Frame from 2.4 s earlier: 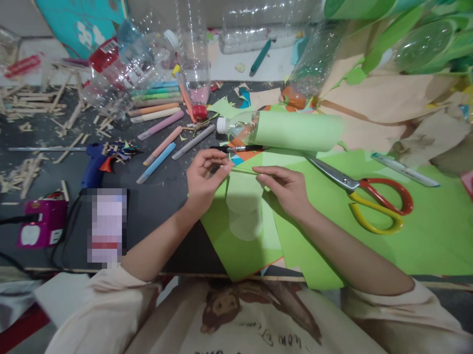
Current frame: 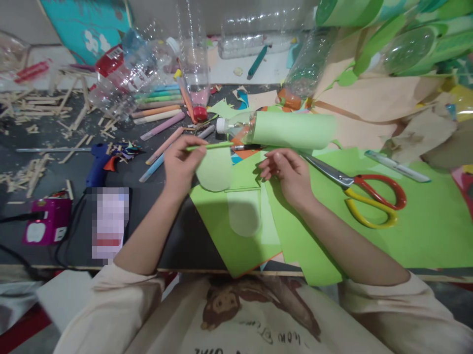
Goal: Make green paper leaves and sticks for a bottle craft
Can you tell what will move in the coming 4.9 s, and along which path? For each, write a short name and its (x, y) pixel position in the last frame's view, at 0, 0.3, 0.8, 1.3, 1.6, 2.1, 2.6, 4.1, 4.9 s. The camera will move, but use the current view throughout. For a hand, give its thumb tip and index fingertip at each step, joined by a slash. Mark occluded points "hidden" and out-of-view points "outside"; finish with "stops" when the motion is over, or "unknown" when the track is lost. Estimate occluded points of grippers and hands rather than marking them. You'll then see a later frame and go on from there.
pale green paper leaf on a stick: (214, 167) (198, 163) stops
pale green paper leaf on a stick: (244, 211) (244, 211) (244, 211) (244, 211) (244, 211) hidden hidden (207, 187) (198, 185)
bright green paper sheet: (325, 205) (325, 205) (325, 205) (333, 208) (319, 207) (255, 211) (249, 201) (299, 195) (247, 221)
left hand: (208, 145)/(206, 149) (189, 136)/(184, 127) (269, 210)/(272, 209) (285, 209)/(295, 191) (289, 201)/(291, 185) (223, 186)/(225, 172) (211, 181)/(194, 151) (191, 180)/(191, 177) (208, 184)/(209, 182)
right hand: (275, 152)/(263, 160) (323, 136)/(287, 152) (270, 205)/(274, 212) (285, 210)/(289, 221) (297, 198)/(295, 188) (321, 180)/(320, 166) (290, 181)/(286, 166) (326, 197)/(333, 184) (352, 215)/(364, 207)

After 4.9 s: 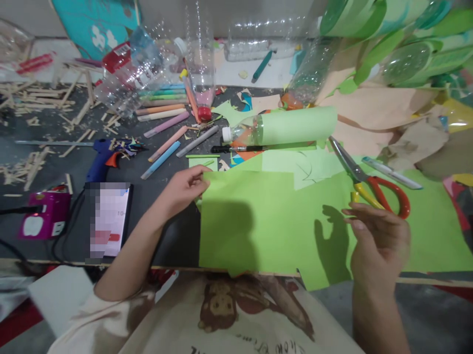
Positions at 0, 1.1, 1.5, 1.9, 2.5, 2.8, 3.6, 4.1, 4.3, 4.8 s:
left hand: (210, 183)/(210, 181) (200, 180)/(212, 173) (243, 211)/(251, 189) (243, 210)/(250, 188) (245, 211)/(248, 185) stops
right hand: (349, 218)/(361, 210) (265, 204)/(255, 183) (261, 207)/(252, 194) (272, 188)/(269, 185) (271, 180)/(264, 178) (258, 202)/(247, 184) (258, 203)/(246, 188) (260, 199)/(248, 188) (259, 200)/(250, 187) (257, 197)/(250, 192)

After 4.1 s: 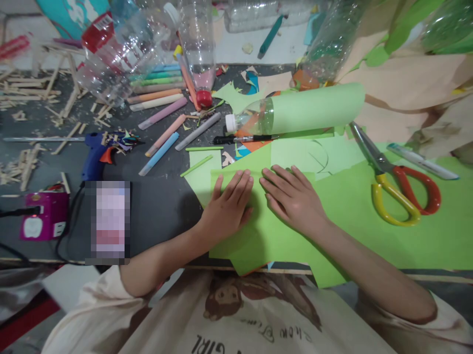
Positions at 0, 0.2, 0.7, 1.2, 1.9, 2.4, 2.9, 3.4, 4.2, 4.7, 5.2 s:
bright green paper sheet: (260, 218) (260, 218) (260, 220) (260, 219) (261, 216) (260, 216) (260, 217) (261, 216) (261, 216) (275, 161) (273, 106)
left hand: (248, 205)/(253, 179) (249, 205)/(253, 179) (249, 204)/(253, 179) (249, 204)/(253, 179) (241, 205)/(240, 177) (229, 197)/(228, 176) (249, 200)/(252, 177) (232, 196)/(232, 174) (215, 186)/(221, 177) (224, 173)/(229, 176) (232, 161)/(225, 164)
right hand: (267, 194)/(254, 182) (267, 195)/(256, 181) (265, 192)/(257, 186) (267, 190)/(262, 187) (297, 195)/(300, 181) (281, 197)/(288, 182) (261, 195)/(252, 178) (306, 198)/(300, 172) (305, 180)/(299, 170) (333, 168)/(323, 148) (384, 194)/(385, 170)

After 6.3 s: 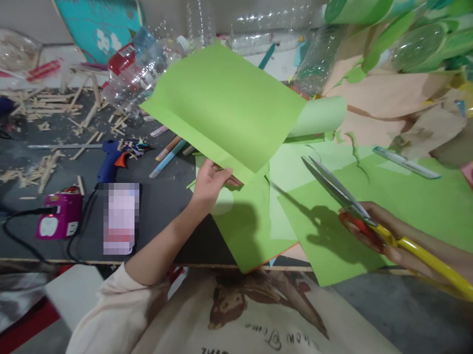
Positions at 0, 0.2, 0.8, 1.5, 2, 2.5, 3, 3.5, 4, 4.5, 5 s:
bright green paper sheet: (224, 110) (220, 110) (228, 118) (228, 118) (226, 118) (229, 119) (243, 119) (251, 119) (259, 126) (258, 133) (265, 137)
scissors with red and yellow handles: (373, 224) (341, 231) (311, 214) (305, 215) (304, 216) (303, 218) (310, 234) (304, 231) (299, 229) stops
left hand: (237, 168)/(224, 161) (237, 167)/(222, 161) (238, 169)/(224, 165) (237, 172)/(224, 167) (237, 172)/(220, 171) (238, 172)/(227, 166) (237, 172)/(228, 165) (247, 178)/(233, 175) (247, 178)/(235, 171) (237, 167)/(234, 169) (247, 177)/(241, 170)
right hand: (371, 243)/(341, 220) (321, 241)/(321, 233) (302, 224)/(303, 228) (299, 222)/(297, 228) (297, 224)/(298, 229) (291, 227)/(292, 226) (309, 247)/(297, 244) (306, 242)/(283, 232) (292, 241)/(279, 233) (292, 248)/(280, 234) (304, 245)/(287, 247)

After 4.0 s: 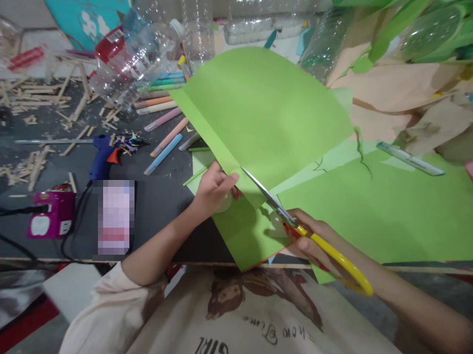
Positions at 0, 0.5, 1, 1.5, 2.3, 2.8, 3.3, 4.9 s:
bright green paper sheet: (259, 120) (257, 128) (265, 132) (269, 129) (264, 128) (275, 143) (275, 143) (282, 153)
left hand: (246, 175)/(234, 167) (236, 163)/(232, 165) (246, 174)/(239, 167) (249, 175)/(242, 169) (238, 165)/(231, 169) (245, 175)/(239, 171) (245, 174)/(240, 164) (242, 166)/(232, 167)
right hand: (292, 241)/(278, 231) (292, 248)/(280, 232) (304, 245)/(286, 245) (295, 240)/(275, 231) (298, 247)/(276, 232) (298, 247)/(275, 235) unknown

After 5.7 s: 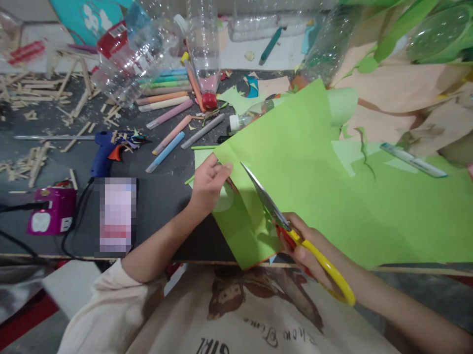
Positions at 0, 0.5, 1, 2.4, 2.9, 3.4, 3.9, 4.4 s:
bright green paper sheet: (288, 160) (290, 169) (293, 168) (296, 181) stops
scissors with red and yellow handles: (290, 232) (285, 226) (283, 223) (280, 221) (290, 218) (299, 215) (309, 212) (331, 175)
narrow green paper strip: hidden hidden hidden (249, 204) (249, 204) (248, 203) (241, 195) (241, 193)
left hand: (239, 161)/(238, 158) (248, 171)/(243, 161) (248, 169)/(245, 152) (245, 168)/(236, 174) (247, 169)/(238, 175) (246, 166)/(239, 173) (227, 151)/(223, 163) (225, 152)/(221, 159)
right hand: (296, 248)/(273, 231) (295, 244)/(269, 232) (286, 237)/(264, 225) (285, 235)/(269, 235) unknown

